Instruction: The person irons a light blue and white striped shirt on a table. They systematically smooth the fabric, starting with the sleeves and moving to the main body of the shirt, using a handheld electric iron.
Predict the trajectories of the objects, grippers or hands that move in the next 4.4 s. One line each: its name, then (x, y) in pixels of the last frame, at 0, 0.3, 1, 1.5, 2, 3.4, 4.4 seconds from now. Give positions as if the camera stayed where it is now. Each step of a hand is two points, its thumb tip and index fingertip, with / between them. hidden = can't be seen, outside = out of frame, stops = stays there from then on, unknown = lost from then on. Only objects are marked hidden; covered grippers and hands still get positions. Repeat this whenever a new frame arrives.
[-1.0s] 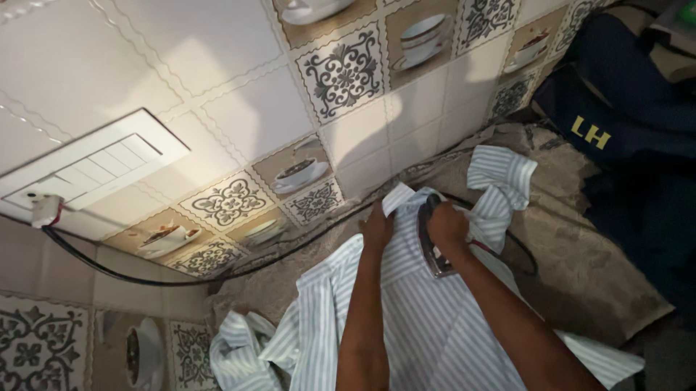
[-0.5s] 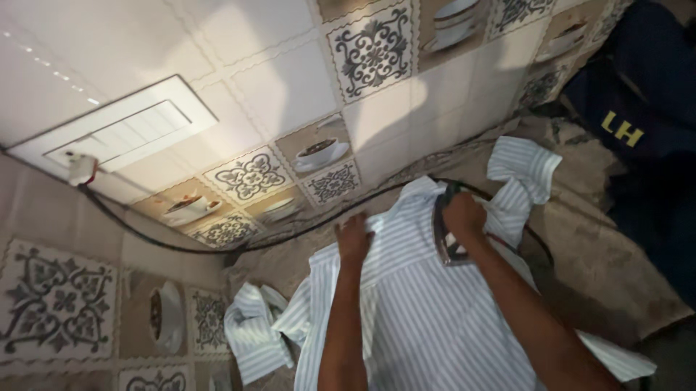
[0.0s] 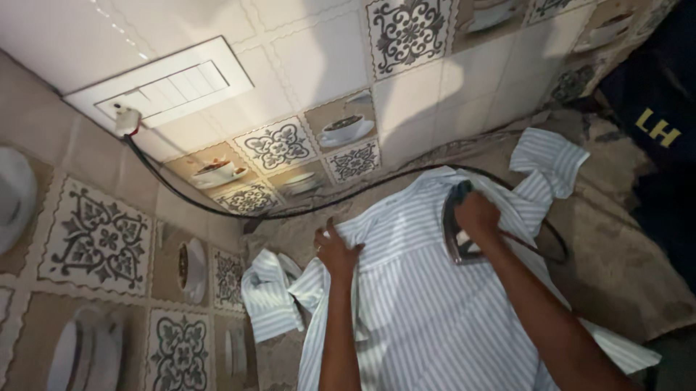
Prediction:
electric iron with black cord: (463, 226) (456, 214) (445, 232) (435, 224) (431, 226) (381, 245) (357, 243)
blue and white striped shirt: (430, 302) (429, 298) (427, 306) (424, 303) (424, 305) (417, 303) (407, 299)
left hand: (363, 246)/(329, 219) (345, 251)/(331, 225) (339, 248)/(341, 231) (336, 246)/(338, 230) (333, 255)/(341, 232) (322, 239)/(329, 230) (330, 279)/(326, 264)
right hand: (454, 203)/(469, 205) (449, 195)/(463, 193) (437, 209)/(449, 208) (426, 202)/(438, 203) (420, 207)/(436, 204) (371, 243)/(368, 229) (340, 241)/(344, 231)

